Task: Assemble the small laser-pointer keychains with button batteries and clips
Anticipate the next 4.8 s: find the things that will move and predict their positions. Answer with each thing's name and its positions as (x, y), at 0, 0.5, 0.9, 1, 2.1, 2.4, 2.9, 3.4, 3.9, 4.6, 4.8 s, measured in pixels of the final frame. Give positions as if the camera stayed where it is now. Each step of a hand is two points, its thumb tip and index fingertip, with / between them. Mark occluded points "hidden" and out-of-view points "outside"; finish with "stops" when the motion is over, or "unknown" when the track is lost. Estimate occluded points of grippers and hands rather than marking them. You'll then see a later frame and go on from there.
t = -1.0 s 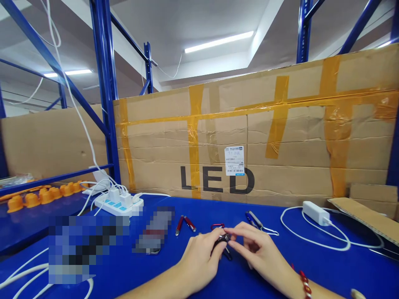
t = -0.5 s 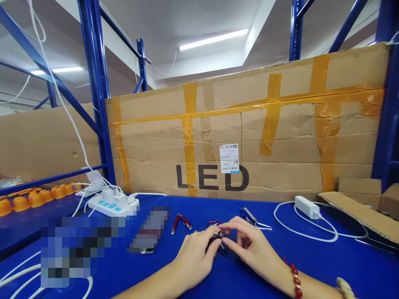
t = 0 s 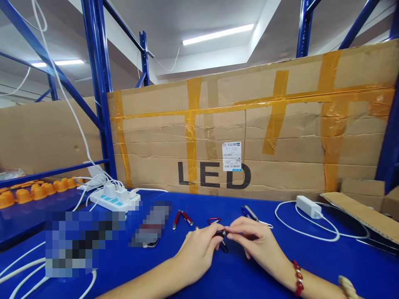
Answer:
black laser-pointer keychain with clip: (221, 234) (220, 233) (221, 233) (222, 236) (223, 244) (223, 240) stops
left hand: (219, 236)/(227, 237) (219, 235)/(225, 236) (219, 235)/(226, 238) (219, 236)/(226, 240) (222, 245)/(223, 251) (223, 243)/(226, 244) (223, 242)/(232, 239) stops
right hand: (228, 235)/(222, 233) (225, 232)/(219, 235) (227, 233)/(223, 240) (226, 235)/(225, 244) (226, 246)/(235, 252) (226, 241)/(234, 249) (226, 239)/(237, 246) (226, 236)/(237, 244) stops

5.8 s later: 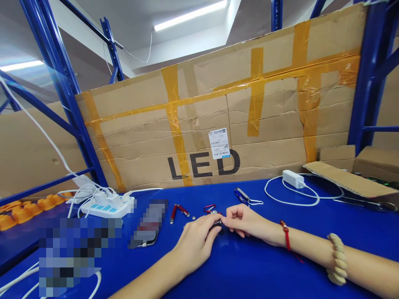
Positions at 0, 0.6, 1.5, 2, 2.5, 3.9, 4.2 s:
black laser-pointer keychain with clip: (217, 223) (212, 216) (218, 229) (220, 234) (219, 227) stops
left hand: (218, 227)/(225, 222) (211, 218)/(217, 219) (216, 231)/(222, 236) (219, 237)/(228, 239) (218, 230)/(225, 232) (216, 225)/(221, 230) (218, 227)/(226, 232)
right hand: (219, 219)/(232, 227) (219, 214)/(215, 206) (222, 232)/(229, 234) (223, 238)/(235, 240) (221, 229)/(232, 232) (220, 226)/(227, 230) (221, 229)/(226, 233)

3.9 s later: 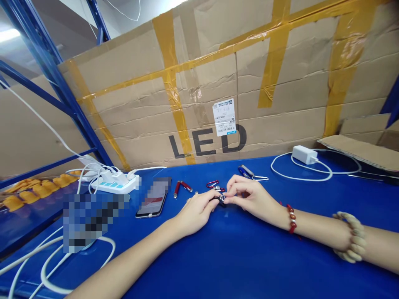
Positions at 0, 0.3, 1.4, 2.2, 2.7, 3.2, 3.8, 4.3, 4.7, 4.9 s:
black laser-pointer keychain with clip: (220, 199) (221, 201) (217, 202) (217, 198) (215, 192) (220, 197) (223, 206) (218, 200) (217, 192) (218, 194)
left hand: (218, 199)/(223, 203) (219, 201)/(228, 205) (220, 205)/(227, 204) (220, 202)/(229, 194) (215, 194)/(223, 191) (218, 199)/(225, 201) (221, 208)/(224, 211) (221, 203)/(230, 197) (217, 195)/(223, 189) (217, 196)/(224, 192)
right hand: (222, 200)/(229, 203) (223, 203)/(228, 206) (223, 200)/(233, 206) (222, 195)/(233, 200) (223, 193)/(219, 186) (223, 199)/(230, 203) (225, 209)/(239, 209) (223, 198)/(237, 204) (224, 192)/(226, 188) (225, 195)/(222, 191)

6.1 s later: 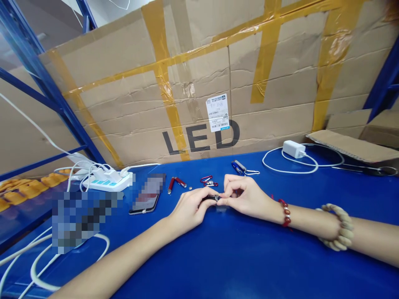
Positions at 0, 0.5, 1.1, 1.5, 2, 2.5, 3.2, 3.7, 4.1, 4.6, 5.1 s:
black laser-pointer keychain with clip: (214, 198) (212, 192) (210, 191) (212, 197) (214, 201) (206, 190) (211, 197) (215, 198) (213, 193) (214, 198) (218, 203)
left hand: (213, 199)/(222, 199) (213, 193)/(219, 191) (212, 193)/(216, 190) (212, 198)/(213, 199) (216, 205)/(226, 199) (208, 190)/(215, 190) (211, 199)/(217, 203) (212, 199)/(218, 203) (213, 195)/(220, 194) (212, 199)/(218, 201) (213, 205)/(215, 210)
right hand: (214, 200)/(228, 204) (214, 193)/(222, 196) (215, 190)/(220, 194) (216, 196)/(222, 200) (215, 203)/(228, 200) (211, 191)/(212, 186) (223, 192)/(219, 200) (222, 196)/(220, 201) (223, 191)/(220, 194) (224, 195)/(224, 198) (223, 200)/(228, 206)

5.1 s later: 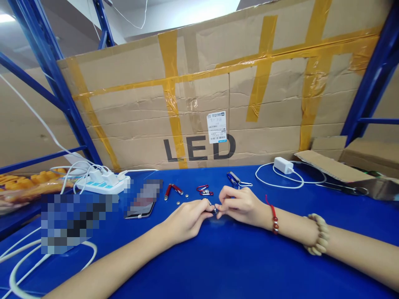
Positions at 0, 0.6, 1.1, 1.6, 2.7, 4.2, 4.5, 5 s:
black laser-pointer keychain with clip: (213, 211) (211, 205) (208, 199) (208, 200) (209, 198) (210, 205) stops
left hand: (209, 212)/(210, 218) (208, 206)/(211, 210) (206, 201)/(214, 197) (206, 202)/(210, 206) (207, 199)/(216, 195) (207, 206)/(210, 209) (208, 208)/(212, 212) (208, 206)/(212, 208)
right hand: (219, 208)/(223, 214) (210, 205)/(220, 211) (210, 196)/(221, 205) (206, 200)/(214, 210) (212, 192)/(220, 209) (210, 206)/(221, 208) (211, 210)/(223, 210) (210, 205)/(223, 205)

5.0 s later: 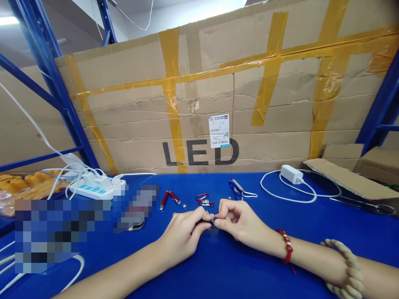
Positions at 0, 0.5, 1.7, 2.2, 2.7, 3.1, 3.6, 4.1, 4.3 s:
black laser-pointer keychain with clip: (209, 221) (207, 220) (205, 216) stops
left hand: (207, 222)/(211, 225) (207, 221)/(212, 222) (211, 219)/(218, 209) (210, 219)/(219, 210) (208, 218)/(219, 211) (207, 214)/(215, 210) stops
right hand: (209, 223)/(224, 222) (209, 218)/(223, 221) (209, 213)/(219, 219) (209, 213)/(219, 218) (209, 213)/(221, 220) (208, 211)/(217, 216) stops

